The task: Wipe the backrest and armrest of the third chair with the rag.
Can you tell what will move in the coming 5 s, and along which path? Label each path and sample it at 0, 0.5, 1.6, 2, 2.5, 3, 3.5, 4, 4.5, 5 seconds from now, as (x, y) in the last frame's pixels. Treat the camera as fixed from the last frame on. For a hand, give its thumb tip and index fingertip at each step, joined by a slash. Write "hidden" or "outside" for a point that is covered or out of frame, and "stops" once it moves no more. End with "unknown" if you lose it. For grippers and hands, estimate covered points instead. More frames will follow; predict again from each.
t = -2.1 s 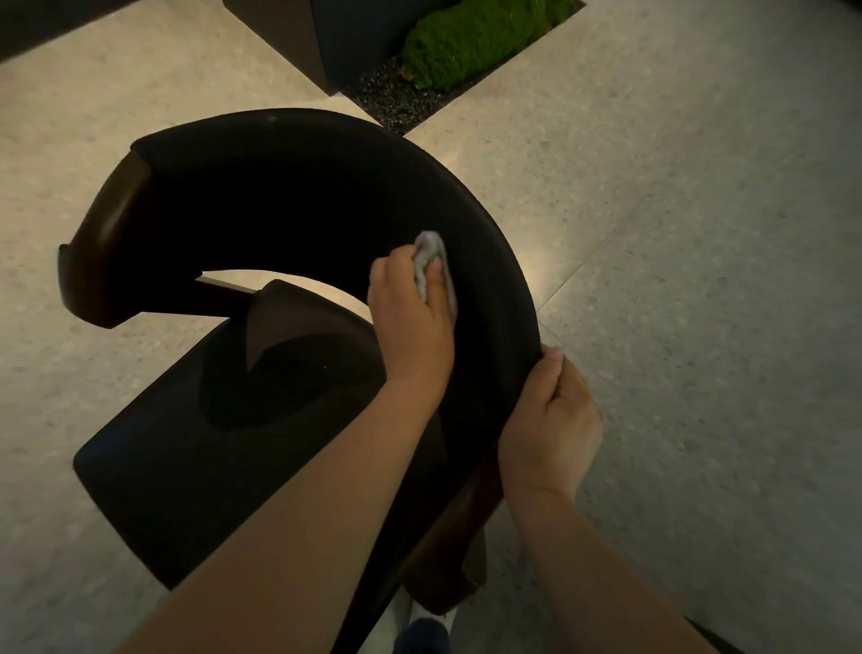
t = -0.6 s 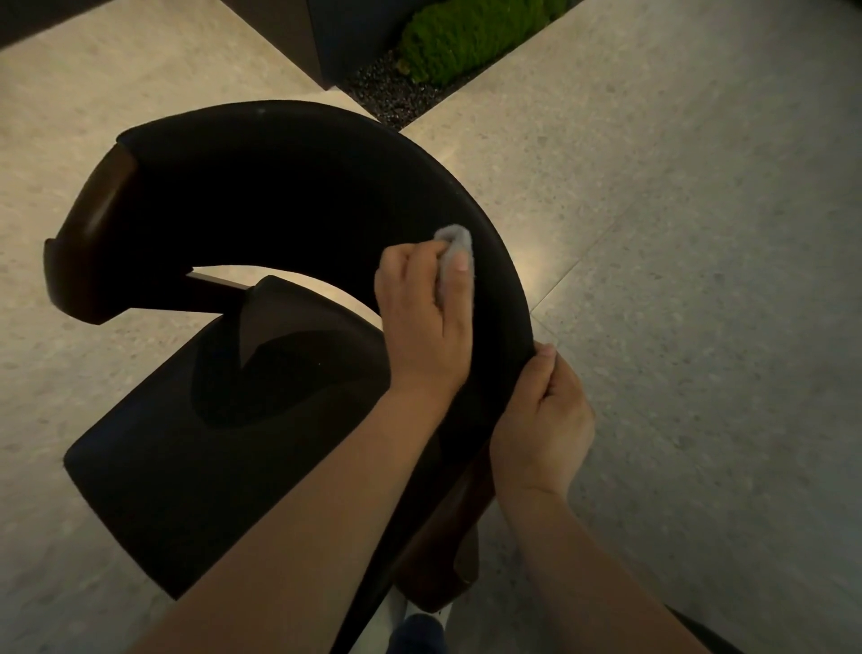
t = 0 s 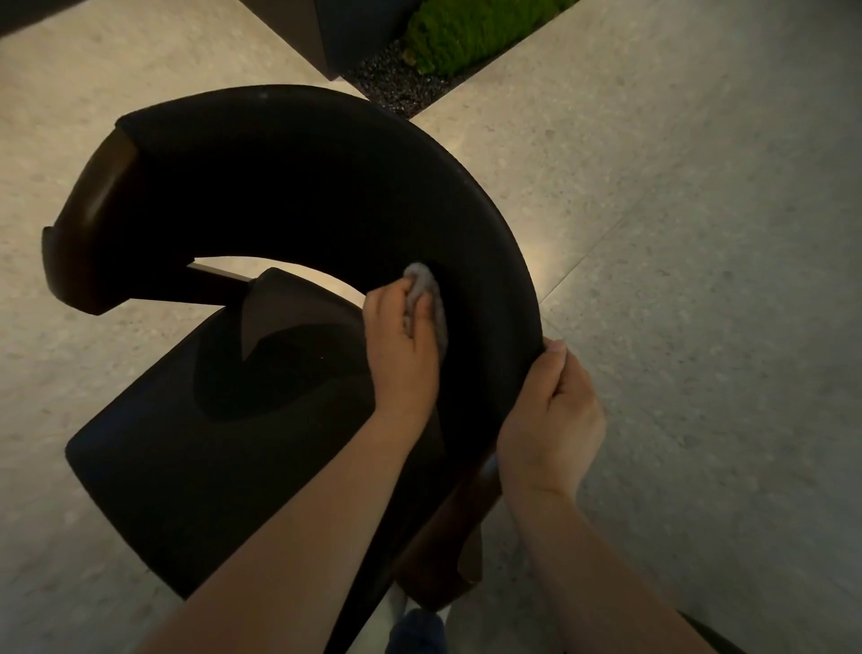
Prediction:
small gray rag: (424, 299) (395, 339) (428, 250) (479, 204) (414, 252) (466, 198) (415, 226) (443, 243) (406, 308) (410, 295)
left hand: (422, 296)/(422, 287) (381, 327)/(382, 320) (415, 222)/(421, 222) (489, 189)/(478, 171) (408, 232)/(408, 243) (472, 187)/(454, 174) (416, 194)/(408, 214) (447, 234)/(442, 230) (404, 303)/(401, 292) (411, 290)/(404, 279)
right hand: (569, 354)/(522, 346) (569, 354)/(520, 352) (551, 276)/(520, 329) (551, 283)/(523, 333) (550, 286)/(519, 328) (550, 286)/(521, 331) stops

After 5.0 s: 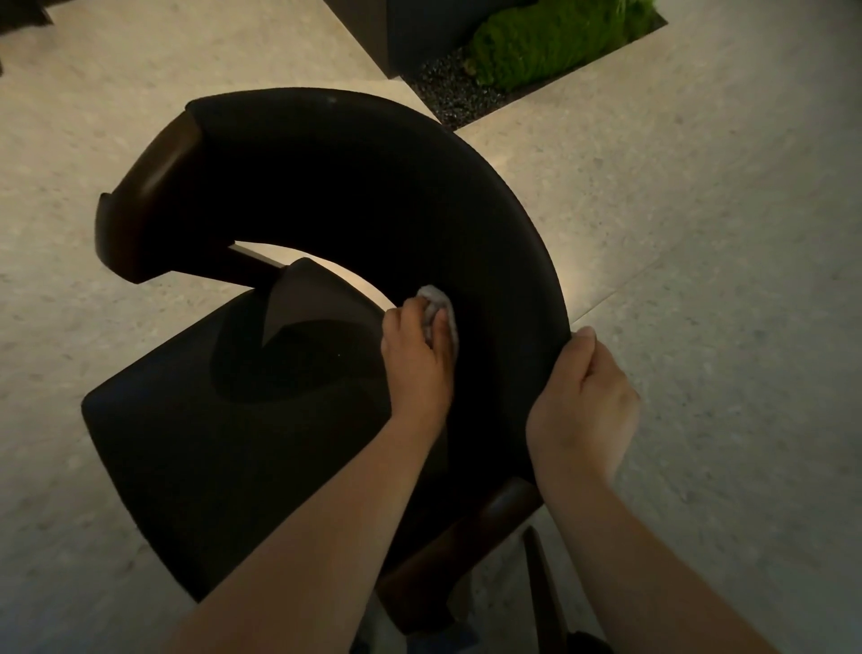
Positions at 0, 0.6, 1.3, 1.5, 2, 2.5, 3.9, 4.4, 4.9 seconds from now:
small gray rag: (439, 314) (407, 314) (482, 188) (485, 185) (463, 215) (467, 235) (408, 240) (465, 175) (414, 212)
left hand: (442, 310)/(436, 297) (404, 304)/(402, 298) (492, 171)/(463, 164) (514, 199)/(493, 170) (470, 207)/(467, 212) (473, 239)/(466, 217) (414, 224)/(388, 209) (473, 149)/(468, 134) (412, 181)/(404, 191)
right hand: (593, 333)/(550, 372) (589, 332)/(548, 358) (581, 290)/(545, 317) (579, 288)/(541, 312) (579, 291)/(540, 317) (583, 289)/(543, 302) (568, 238)/(538, 265) (554, 236)/(547, 284) (551, 240)/(526, 275)

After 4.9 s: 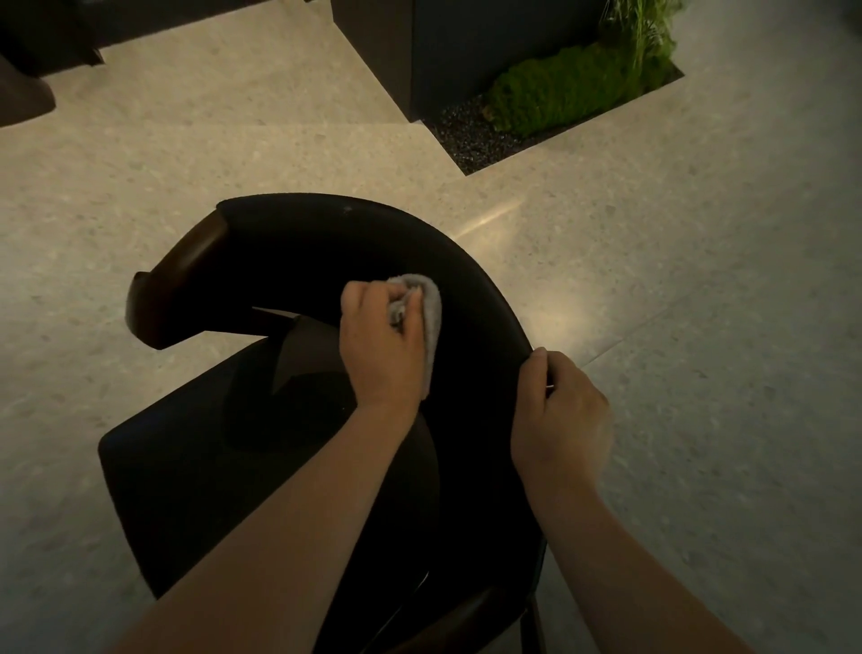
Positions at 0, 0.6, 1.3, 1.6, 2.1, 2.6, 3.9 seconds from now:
small gray rag: (418, 314) (465, 289) (437, 319) (430, 351) (420, 362) (395, 403) (442, 273)
left hand: (416, 288)/(410, 294) (475, 269)/(455, 278) (441, 304)/(439, 312) (424, 334)/(426, 341) (432, 357)/(417, 344) (388, 395)/(383, 395) (443, 269)/(424, 268)

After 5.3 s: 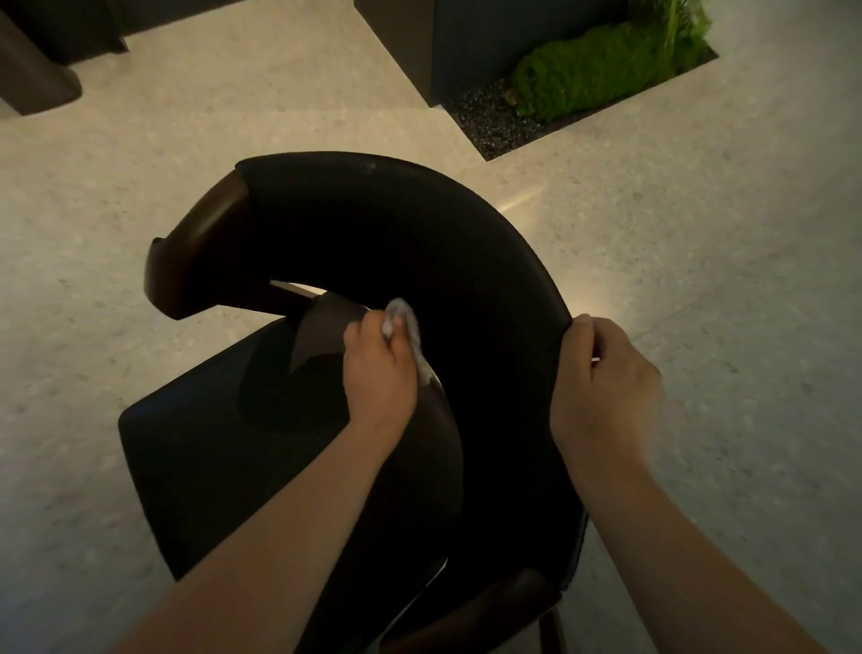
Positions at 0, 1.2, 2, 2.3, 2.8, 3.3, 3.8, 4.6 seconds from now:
small gray rag: (404, 330) (421, 261) (411, 320) (407, 355) (443, 188) (440, 230) (418, 291) (390, 346)
left hand: (398, 318)/(398, 319) (422, 242)/(410, 253) (414, 317)/(402, 310) (402, 353)/(390, 346) (448, 180)/(417, 175) (445, 222)/(424, 217) (422, 293)/(407, 279) (389, 340)/(380, 321)
right hand: (594, 319)/(564, 344) (550, 261)/(532, 297) (557, 257)/(548, 301) (554, 256)/(545, 300) (555, 260)/(546, 298) (556, 260)/(545, 296) (555, 260)/(547, 301) (546, 251)/(538, 281)

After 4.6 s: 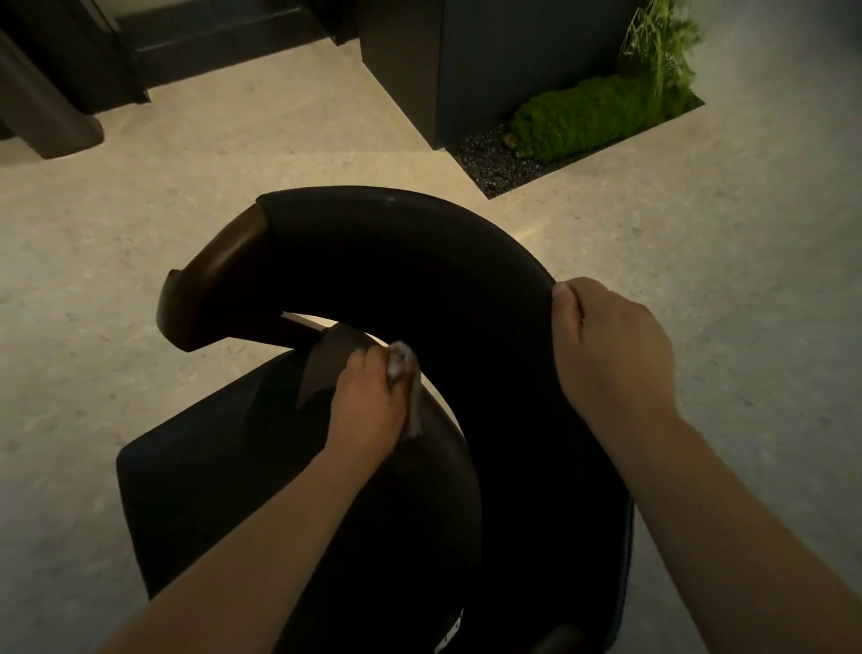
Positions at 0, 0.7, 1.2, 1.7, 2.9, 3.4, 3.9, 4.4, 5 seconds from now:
small gray rag: (404, 378) (417, 223) (393, 250) (421, 243) (419, 332) (396, 353) (372, 205) (383, 282) (373, 226)
left hand: (404, 372)/(394, 353) (425, 219)/(397, 196) (399, 246)/(377, 229) (421, 241)/(406, 225) (418, 323)/(413, 313) (391, 346)/(387, 337) (376, 196)/(357, 189) (385, 267)/(369, 270) (371, 211)/(351, 215)
right hand: (569, 280)/(559, 310) (540, 257)/(532, 283) (538, 258)/(533, 288) (537, 257)/(531, 287) (537, 255)/(531, 280) (536, 254)/(531, 278) (506, 233)/(504, 252) stops

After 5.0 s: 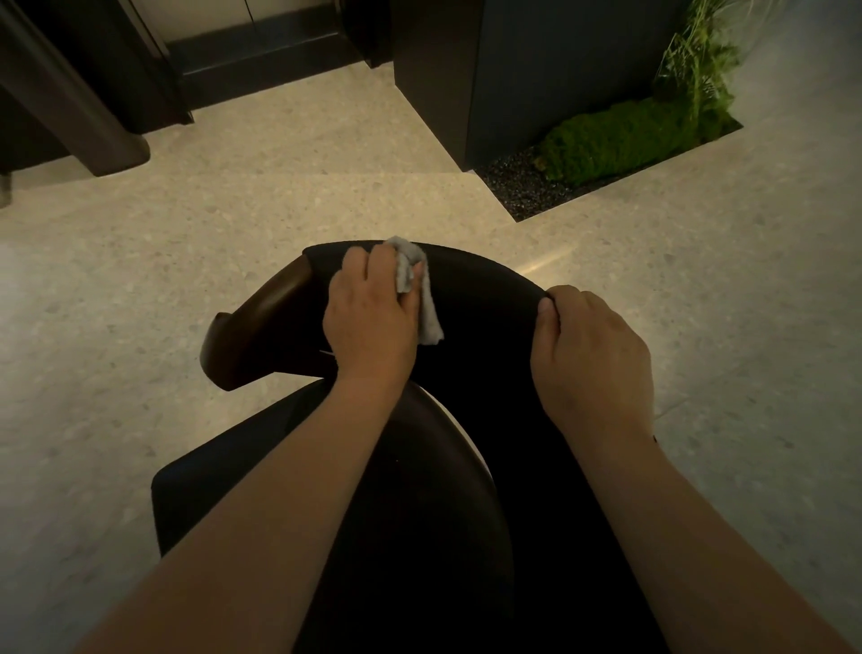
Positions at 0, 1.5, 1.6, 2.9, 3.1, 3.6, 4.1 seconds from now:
small gray rag: (415, 281) (411, 380) (413, 399) (369, 273) (373, 281) (392, 302) (398, 367)
left hand: (414, 268)/(393, 268) (417, 383)/(400, 363) (407, 393)/(402, 386) (374, 267)/(349, 256) (376, 281)/(350, 269) (403, 281)/(373, 283) (401, 366)/(384, 349)

